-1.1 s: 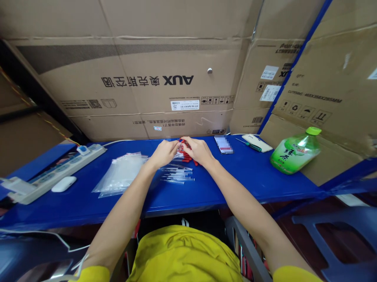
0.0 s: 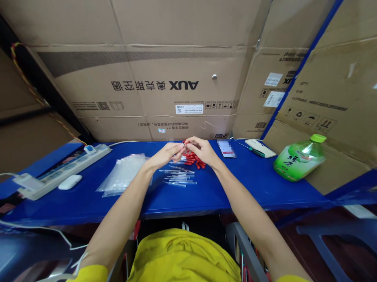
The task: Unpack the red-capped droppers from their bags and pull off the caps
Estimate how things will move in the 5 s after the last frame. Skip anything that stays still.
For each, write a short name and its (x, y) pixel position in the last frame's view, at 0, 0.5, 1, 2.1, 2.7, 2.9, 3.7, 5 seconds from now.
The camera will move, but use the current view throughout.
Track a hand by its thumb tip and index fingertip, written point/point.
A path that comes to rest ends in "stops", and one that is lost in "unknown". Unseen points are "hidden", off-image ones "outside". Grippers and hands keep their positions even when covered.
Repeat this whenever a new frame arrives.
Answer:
left hand: (186, 145)/(180, 155) (186, 146)/(182, 155) (187, 143)/(184, 152) (188, 145)/(183, 154) (188, 162)/(188, 162) (189, 167)/(190, 165) (184, 158)/(184, 155) (185, 141)/(183, 147)
right hand: (187, 145)/(184, 145) (187, 149)/(184, 146) (188, 145)/(186, 142) (192, 142)/(188, 143) (204, 149)/(206, 145) (205, 155)/(207, 154) (188, 157)/(188, 156) (189, 150)/(192, 151)

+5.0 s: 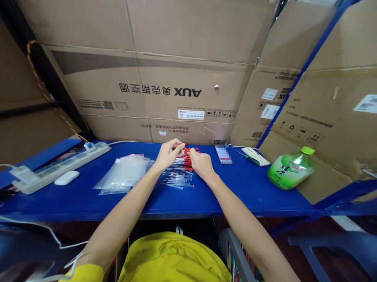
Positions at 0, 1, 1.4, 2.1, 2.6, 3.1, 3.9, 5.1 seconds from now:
left hand: (186, 145)/(184, 150) (181, 137)/(179, 140) (186, 144)/(186, 144) (187, 149)/(179, 161) (186, 150)/(177, 161) (185, 148)/(175, 159) (184, 147)/(173, 157) (187, 154)/(188, 154)
right hand: (189, 153)/(191, 155) (193, 149)/(195, 144) (191, 150)/(191, 144) (189, 155)/(192, 156) (193, 157)/(192, 158) (192, 156)/(193, 157) (192, 155)/(193, 157) (192, 153)/(190, 150)

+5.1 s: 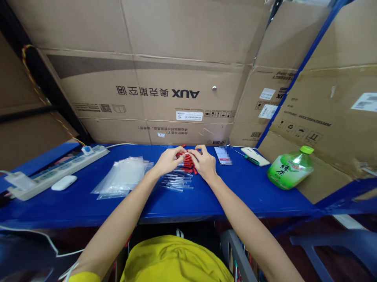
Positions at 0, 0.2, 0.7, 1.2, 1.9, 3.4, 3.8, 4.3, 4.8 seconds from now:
clear dropper with red cap: (187, 153) (187, 155) (194, 156) (195, 155) (196, 155) (199, 155) stops
left hand: (185, 155)/(187, 155) (184, 158)/(188, 159) (189, 159)/(190, 163) (191, 159)/(191, 163) (190, 158)/(192, 159) (193, 159)/(195, 164) (196, 160)/(194, 168) (192, 155)/(191, 162) (193, 154)/(192, 161)
right hand: (191, 155)/(189, 151) (189, 156)/(189, 152) (195, 151)/(192, 165) (197, 150)/(197, 164) (197, 148)/(199, 162) (199, 148)/(203, 161) (203, 144)/(207, 158) (207, 144)/(207, 158) unknown

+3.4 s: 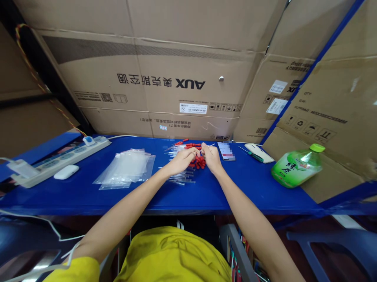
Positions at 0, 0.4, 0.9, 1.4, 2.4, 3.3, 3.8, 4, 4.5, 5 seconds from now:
clear dropper with red cap: (202, 150) (203, 151) (207, 149) (204, 150) (199, 151) (201, 151) (201, 153) (223, 144) hidden hidden
left hand: (196, 153)/(198, 158) (200, 154)/(196, 163) (196, 149)/(194, 157) (196, 148)/(194, 155) (193, 155)/(196, 157) (200, 154)/(197, 161) (200, 156)/(197, 164) (195, 147)/(195, 154) (173, 136)/(174, 134) (178, 141)/(177, 142)
right hand: (202, 142)/(206, 156) (207, 138)/(210, 153) (212, 138)/(210, 153) unknown

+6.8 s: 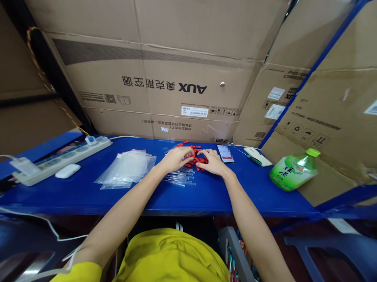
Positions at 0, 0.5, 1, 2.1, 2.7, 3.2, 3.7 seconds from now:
clear dropper with red cap: hidden hidden hidden (188, 148) (198, 152) (204, 151) (204, 150)
left hand: (193, 159)/(193, 157) (191, 153)/(190, 150) (190, 152)/(188, 150) (182, 138)/(177, 140) (196, 150)/(190, 158) (199, 159)/(188, 165) (197, 157)/(189, 164)
right hand: (197, 164)/(197, 155) (195, 165)/(196, 158) (200, 161)/(200, 155) (198, 152)/(195, 149) (196, 151)/(197, 162) (201, 146)/(203, 157) (203, 143)/(203, 154)

